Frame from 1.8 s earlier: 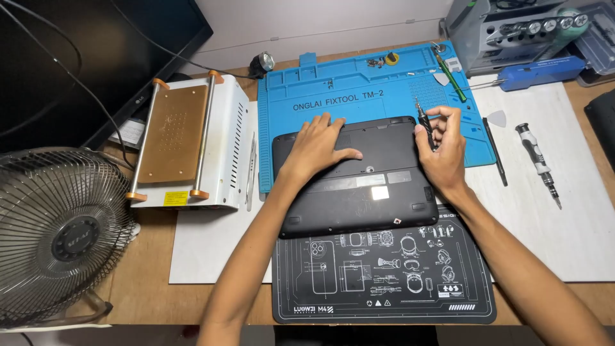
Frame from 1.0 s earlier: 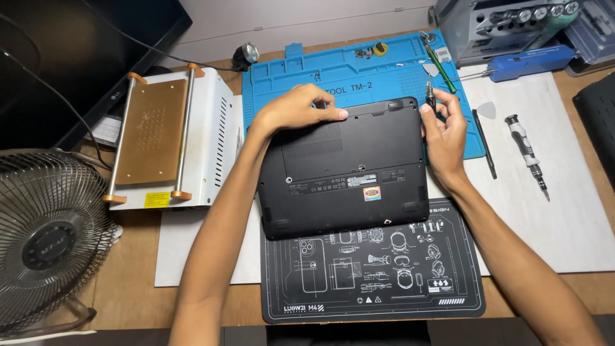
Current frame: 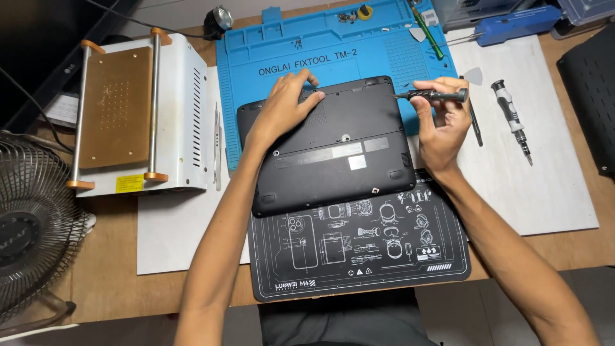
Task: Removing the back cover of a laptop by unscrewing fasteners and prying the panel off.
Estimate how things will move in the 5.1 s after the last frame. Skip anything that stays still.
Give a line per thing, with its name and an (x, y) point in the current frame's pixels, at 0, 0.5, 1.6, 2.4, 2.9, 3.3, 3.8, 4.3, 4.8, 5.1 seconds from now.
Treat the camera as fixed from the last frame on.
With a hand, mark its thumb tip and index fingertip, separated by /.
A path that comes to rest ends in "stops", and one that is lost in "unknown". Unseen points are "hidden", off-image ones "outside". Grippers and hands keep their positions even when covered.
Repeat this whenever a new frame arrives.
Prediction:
black precision screwdriver: (432, 95) (439, 171) (438, 170) (430, 178) (431, 174) (425, 179) stops
left hand: (322, 96)/(317, 86) (372, 178)/(373, 161) (415, 182)/(419, 171) (408, 186)/(409, 171) (404, 189)/(404, 174) stops
right hand: (415, 93)/(419, 81) (427, 180)/(462, 158) (424, 179)/(463, 165) (427, 189)/(449, 176) (427, 186)/(451, 170) (414, 190)/(442, 181) (411, 193)/(437, 184) (414, 192)/(439, 182) stops

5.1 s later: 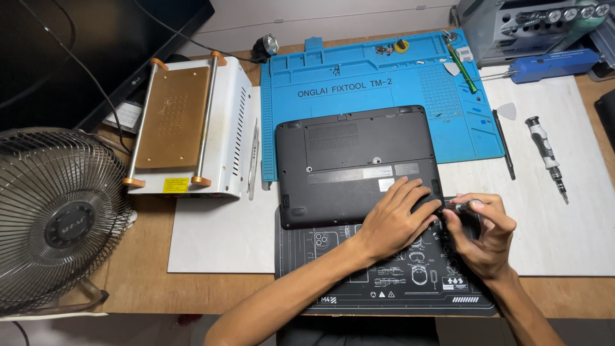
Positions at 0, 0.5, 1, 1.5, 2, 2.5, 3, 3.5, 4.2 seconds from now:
black precision screwdriver: (458, 207) (459, 207) (457, 208) (457, 208) (468, 211) (478, 207) (438, 211) (434, 210) (435, 205)
left hand: (435, 217)/(436, 202) (435, 217)/(436, 202) (435, 217)/(437, 202) (436, 217)/(437, 202) (436, 218)/(436, 204) (436, 211)/(434, 204) (413, 206)/(415, 201) (411, 212)/(417, 208) (405, 207)/(409, 203)
right hand: (447, 215)/(476, 208) (448, 215)/(478, 210) (445, 217)/(475, 211) (447, 217)/(476, 212) (462, 218)/(499, 214) (474, 213)/(514, 216) (434, 220)/(467, 208) (429, 218)/(457, 204) (427, 213)/(457, 198)

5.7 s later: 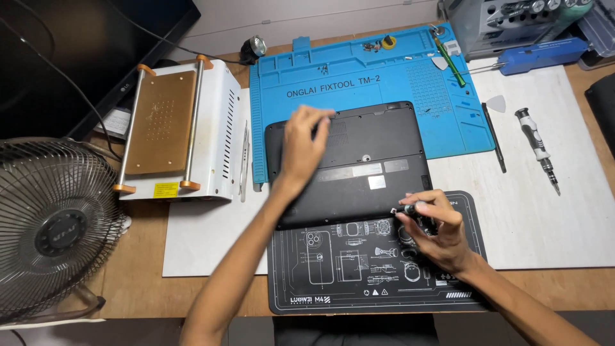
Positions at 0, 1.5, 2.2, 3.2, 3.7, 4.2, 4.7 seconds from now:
left hand: (326, 120)/(334, 114) (364, 202)/(369, 198) (365, 203)/(370, 199) (366, 204)/(371, 200) (366, 204)/(370, 201) (368, 205)/(373, 203) (376, 211)/(377, 205)
right hand: (400, 218)/(419, 205) (400, 210)/(407, 201) (398, 210)/(407, 201) (395, 209)/(403, 199) (396, 210)/(404, 200) stops

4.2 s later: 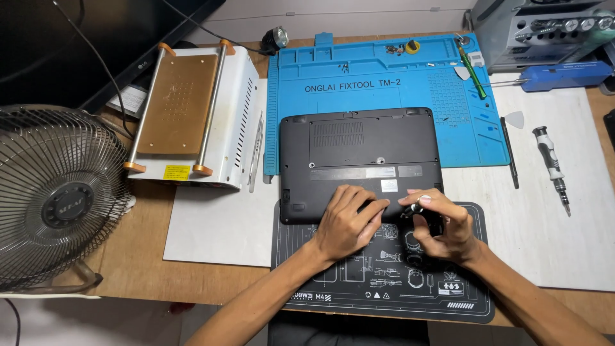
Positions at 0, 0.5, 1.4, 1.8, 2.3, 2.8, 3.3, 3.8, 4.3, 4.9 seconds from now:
black precision screwdriver: (412, 209) (411, 211) (389, 199) (344, 210) (343, 226) (344, 225) (340, 213) (336, 216) stops
left hand: (379, 209)/(385, 206) (387, 215)/(388, 209) (342, 169)/(340, 168) (331, 160)/(324, 162) (340, 79)/(337, 80) (341, 68)/(343, 72) (313, 171)/(317, 169) (310, 209)/(317, 206) stops
right hand: (410, 215)/(420, 204) (409, 216)/(421, 207) (381, 209)/(408, 192) (342, 219)/(349, 200) (340, 236)/(344, 230) (344, 233)/(347, 230) (337, 224)/(344, 210) (336, 225)/(337, 218) stops

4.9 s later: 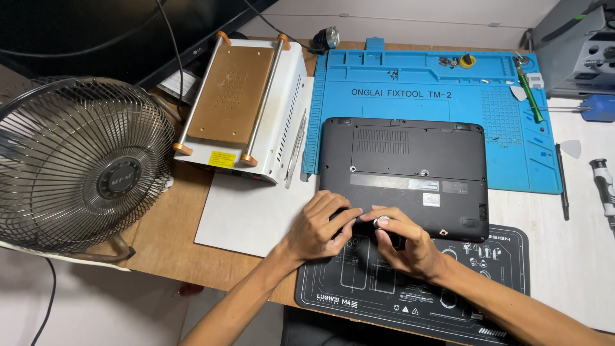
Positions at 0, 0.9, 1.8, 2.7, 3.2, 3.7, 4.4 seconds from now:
black precision screwdriver: (376, 223) (373, 223) (374, 229) (376, 223) (384, 230) (389, 231) (366, 228)
left hand: (350, 218)/(358, 214) (354, 222)/(359, 216) (356, 224)/(360, 218) (358, 226)/(361, 219) (358, 224)/(362, 220) (355, 215)/(356, 213) (327, 185)/(323, 191)
right hand: (373, 233)/(377, 224) (369, 234)/(377, 224) (371, 237)/(376, 233) (377, 232)/(381, 224) (379, 239)/(401, 237) (388, 239)/(416, 239) (356, 236)/(378, 232)

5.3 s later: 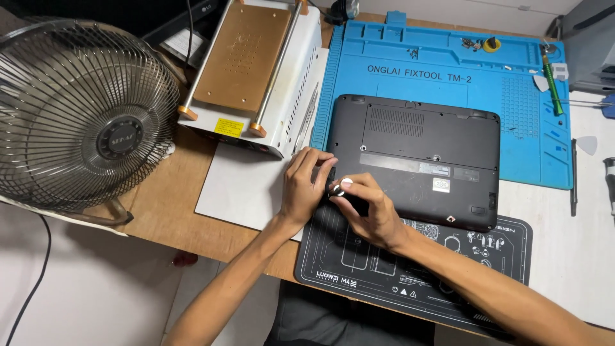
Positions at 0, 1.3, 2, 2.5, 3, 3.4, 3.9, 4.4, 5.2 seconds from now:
black precision screwdriver: (337, 189) (327, 192) (323, 189) (323, 193) (323, 196) (324, 194) stops
right hand: (335, 198)/(343, 183) (323, 208)/(323, 193) (326, 205)/(322, 190) (328, 206)/(323, 192) (327, 207)/(322, 197) (325, 207)/(320, 193) (322, 207)/(316, 192) (329, 206)/(325, 191) (327, 205)/(319, 192)

